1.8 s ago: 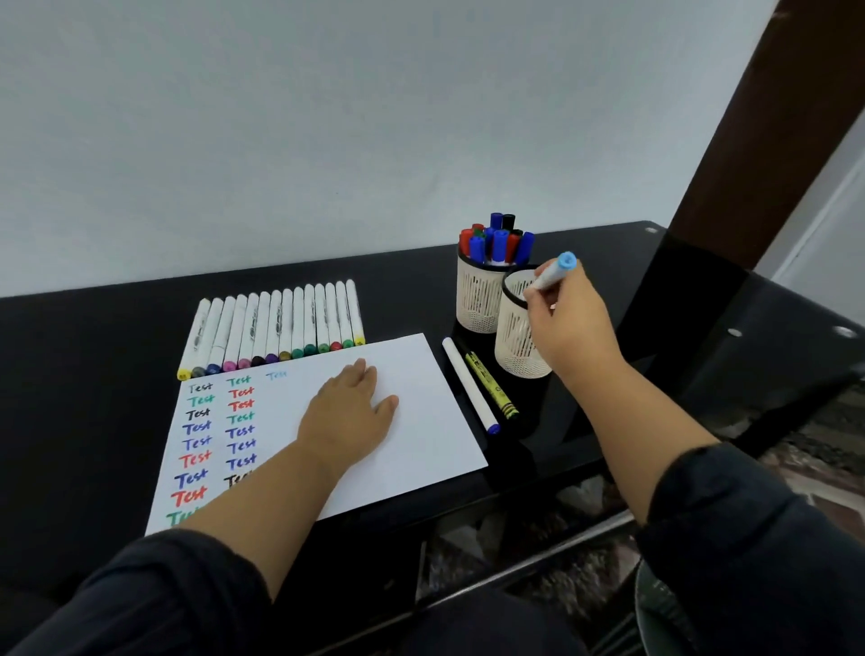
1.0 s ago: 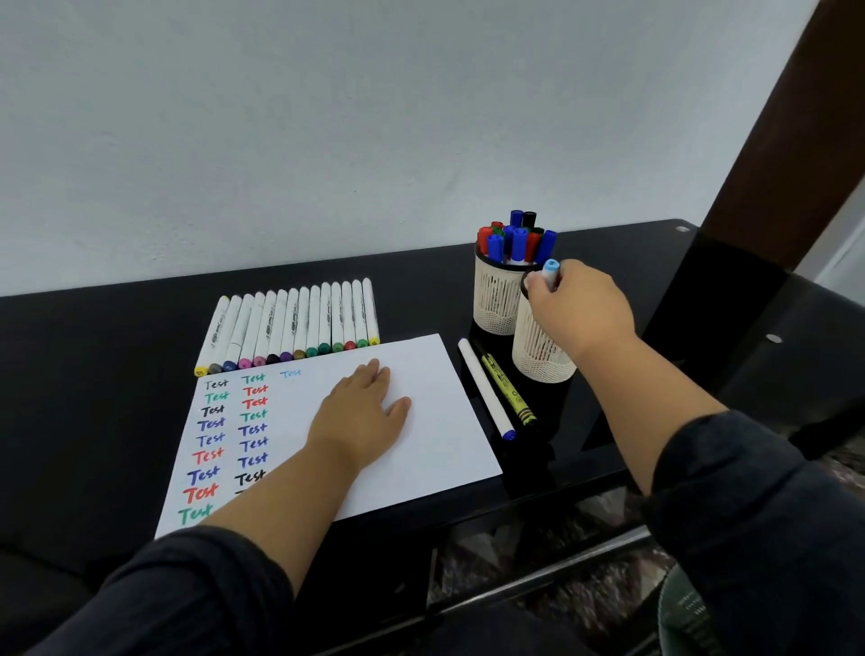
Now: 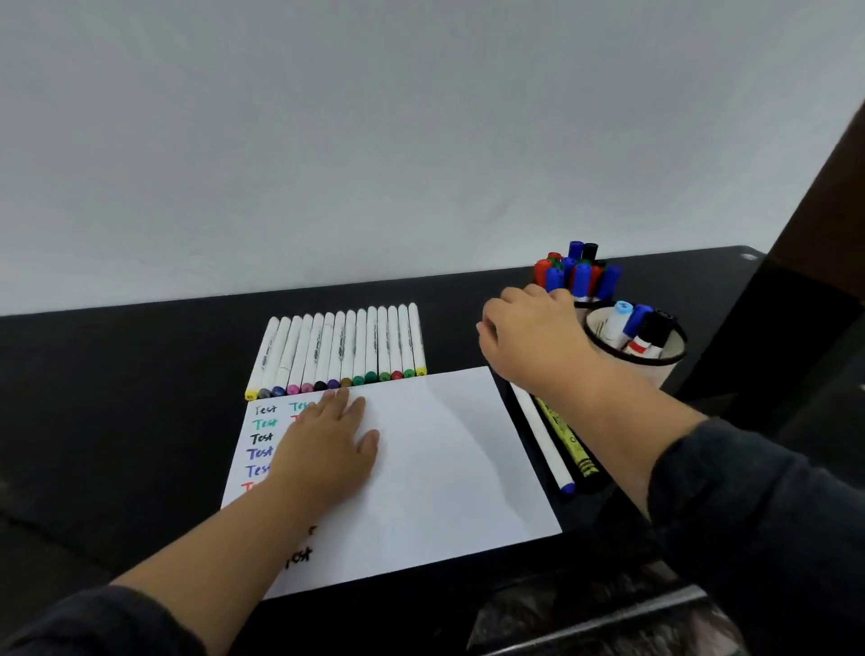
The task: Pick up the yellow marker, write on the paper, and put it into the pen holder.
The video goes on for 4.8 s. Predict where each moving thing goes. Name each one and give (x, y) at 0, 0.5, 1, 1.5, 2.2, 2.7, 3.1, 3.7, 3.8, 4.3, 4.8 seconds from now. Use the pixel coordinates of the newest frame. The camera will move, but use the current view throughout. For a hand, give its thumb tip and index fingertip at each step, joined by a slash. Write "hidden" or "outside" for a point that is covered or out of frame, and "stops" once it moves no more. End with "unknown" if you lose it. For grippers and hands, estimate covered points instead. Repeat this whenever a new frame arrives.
white marker with yellow ends: (416, 338) (416, 338) (418, 329) (406, 347) (337, 432) (345, 440) (346, 441) (341, 442) (345, 439) (396, 410) (384, 361)
left hand: (378, 418)/(361, 379) (373, 419)/(358, 379) (371, 421)/(355, 379) (372, 419)/(342, 369) (280, 465)/(285, 440) (289, 488)/(292, 459) (289, 482)/(294, 457) (287, 496)/(297, 495) (285, 490)/(297, 475) (262, 480)/(260, 450) (259, 448)/(261, 423)
right hand: (478, 314)/(488, 308) (421, 353)/(415, 344) (423, 355)/(429, 342) (435, 365)/(427, 358) (333, 418)/(332, 431) (313, 439)/(312, 455) (307, 442)/(313, 456) (304, 447)/(319, 460) (306, 447)/(316, 461) (352, 399)/(344, 416) (340, 372)/(354, 381)

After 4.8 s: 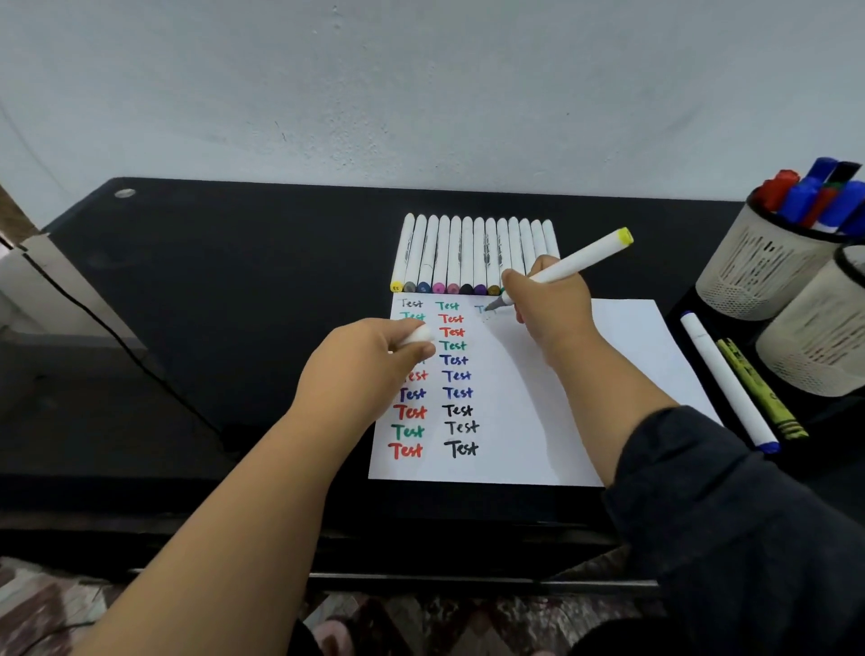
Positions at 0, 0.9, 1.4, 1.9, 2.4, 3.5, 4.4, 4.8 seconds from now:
white marker with yellow ends: (561, 269) (557, 283) (560, 284) (567, 282) (569, 280) (558, 320) (550, 332) (516, 314)
left hand: (430, 335)/(423, 313) (434, 330)/(421, 301) (434, 329)/(423, 303) (434, 331)/(420, 304) (435, 334)/(420, 306) (488, 374)/(491, 342) (482, 348)/(483, 318) (468, 349)/(463, 318)
right hand: (506, 274)/(524, 286) (506, 292)/(530, 302) (513, 291)/(534, 301) (524, 291)/(542, 302) (527, 292)/(546, 301) (491, 315)/(532, 335) (504, 322)/(521, 340) (545, 312)/(577, 290)

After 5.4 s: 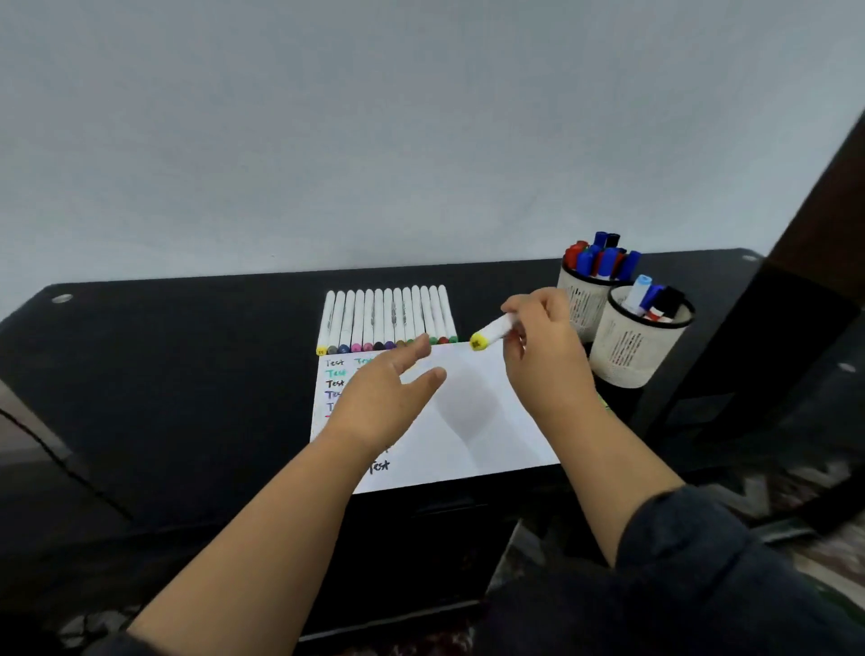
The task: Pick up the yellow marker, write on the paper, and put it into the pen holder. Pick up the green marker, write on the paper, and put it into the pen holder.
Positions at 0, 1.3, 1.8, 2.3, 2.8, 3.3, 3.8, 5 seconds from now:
white marker with yellow ends: (500, 327) (642, 287) (639, 288) (638, 292) stops
white marker with green ends: (446, 314) (446, 314) (446, 314) (446, 314) (446, 314) (452, 313) (467, 307) (435, 368)
left hand: (441, 363)/(431, 326) (499, 382)/(481, 351) (497, 384)/(480, 354) (469, 379)/(451, 352) (423, 373)/(411, 341) (422, 373)/(412, 340) (424, 376)/(407, 349) (389, 401)/(391, 384)
right hand: (512, 329)/(502, 307) (628, 289)/(638, 293) (628, 282)/(636, 278) (588, 284)/(589, 271) (489, 315)/(480, 302) (475, 326)/(440, 310) (469, 315)/(464, 296) (430, 350)/(427, 359)

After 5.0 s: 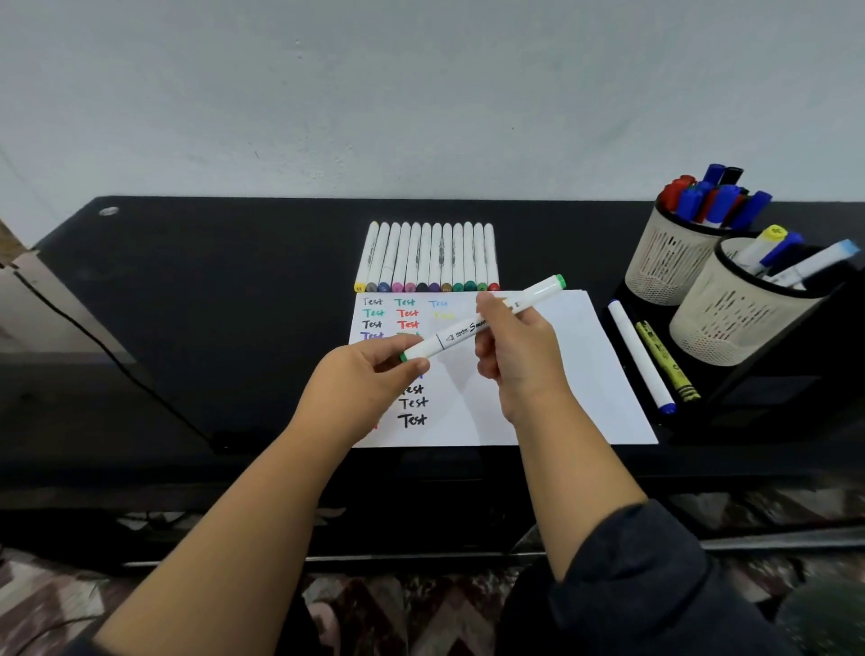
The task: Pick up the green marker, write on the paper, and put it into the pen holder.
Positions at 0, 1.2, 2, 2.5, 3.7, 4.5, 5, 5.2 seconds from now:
white marker with green ends: (482, 319) (480, 321) (462, 324) (514, 295) (493, 288) (495, 288) (503, 285) (503, 285)
left hand: (425, 353)/(430, 334) (426, 360)/(433, 375) (403, 356)/(413, 370) (391, 327)/(388, 310) (387, 316)/(378, 299) (394, 320)/(384, 303) stops
right hand: (479, 297)/(474, 307) (452, 311)/(463, 328) (444, 310)/(447, 321) (472, 277)/(470, 291) (453, 291)/(472, 304) (460, 299)/(475, 307) (467, 298)/(480, 304) (469, 296)/(482, 301)

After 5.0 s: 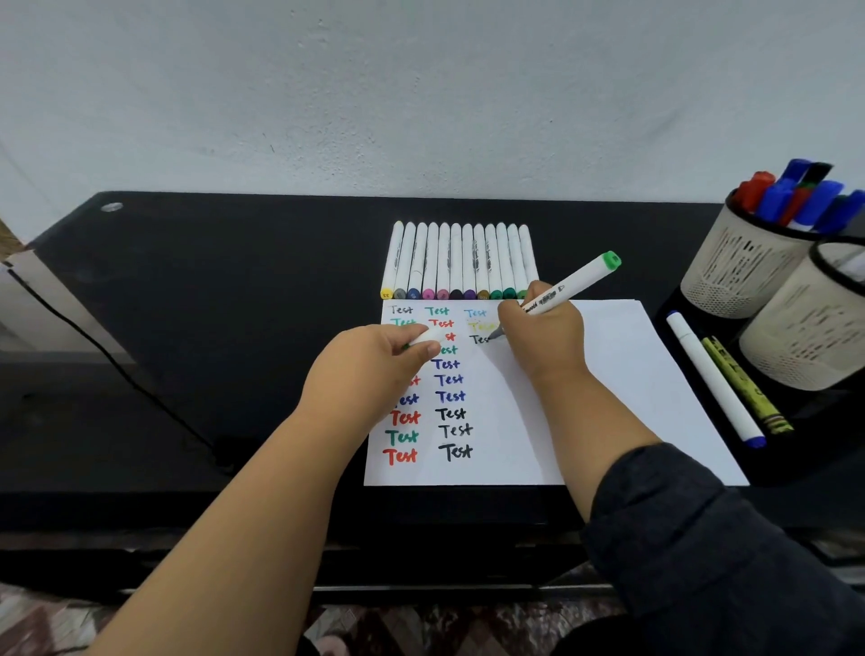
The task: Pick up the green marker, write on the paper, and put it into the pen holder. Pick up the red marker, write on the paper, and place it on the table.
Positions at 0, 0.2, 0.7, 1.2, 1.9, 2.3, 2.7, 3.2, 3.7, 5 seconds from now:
white marker with green ends: (557, 293) (557, 293) (571, 285) (583, 306) (546, 330) (539, 335) (541, 330) (532, 332) (826, 270) outside
left hand: (433, 333)/(419, 312) (433, 335)/(421, 313) (438, 344)/(428, 322) (466, 371)/(471, 347) (468, 375)/(474, 374) (468, 373)/(474, 371) (468, 361)/(474, 354) (490, 358)/(482, 337) (622, 321)/(579, 282) (611, 355)/(575, 309)
right hand: (512, 308)/(530, 315) (514, 305)/(532, 312) (520, 297)/(535, 303) (505, 310)/(542, 327) (493, 312)/(522, 341) (490, 324)/(513, 344) (498, 302)/(487, 323) (523, 342)/(515, 296) (799, 263)/(797, 238) (848, 247)/(846, 260)

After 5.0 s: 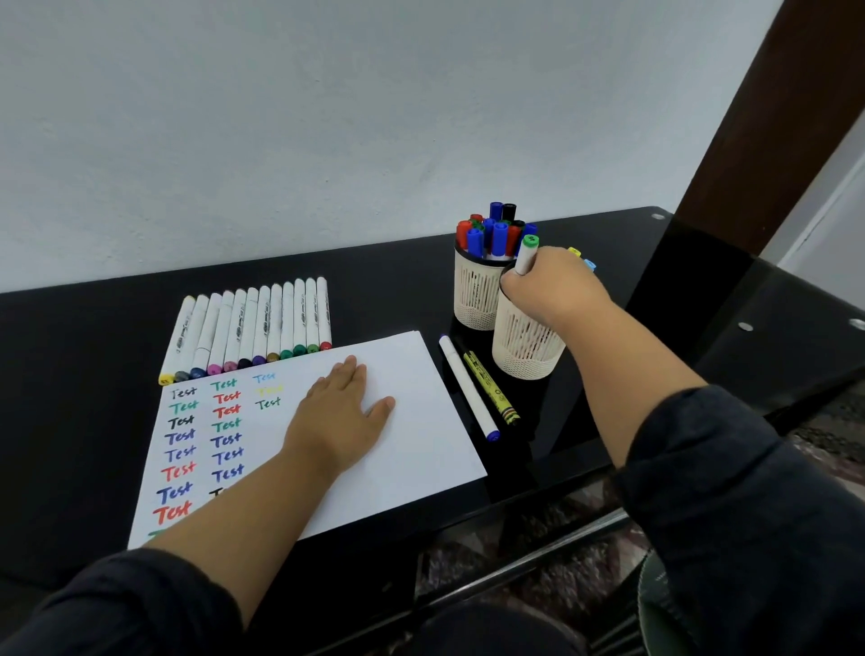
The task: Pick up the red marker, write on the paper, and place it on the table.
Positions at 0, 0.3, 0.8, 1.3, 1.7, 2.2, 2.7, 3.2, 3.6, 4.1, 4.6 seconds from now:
white marker with green ends: (526, 256) (528, 261) (521, 267) (520, 272) stops
white marker with red ends: (323, 312) (323, 312) (323, 312) (323, 312) (323, 312) (323, 312) (336, 310) (344, 296) (316, 367) (294, 410) (289, 411)
left hand: (386, 389)/(358, 352) (386, 389)/(359, 353) (386, 392)/(359, 355) (353, 394)/(331, 355) (287, 396)/(264, 355) (276, 394)/(256, 349) (274, 397)/(255, 354) (273, 402)/(253, 361) (265, 409)/(258, 377) (221, 468)/(223, 433) (229, 473)/(229, 477)
right hand: (514, 273)/(521, 280) (506, 271)/(525, 271) (504, 263)/(518, 259) (461, 242)/(469, 239) (361, 287)/(372, 283) (339, 319)/(312, 299) (345, 318)/(315, 310) (348, 300)/(350, 291) (334, 346)/(335, 341) (247, 396)/(250, 423) (252, 408)/(259, 428)

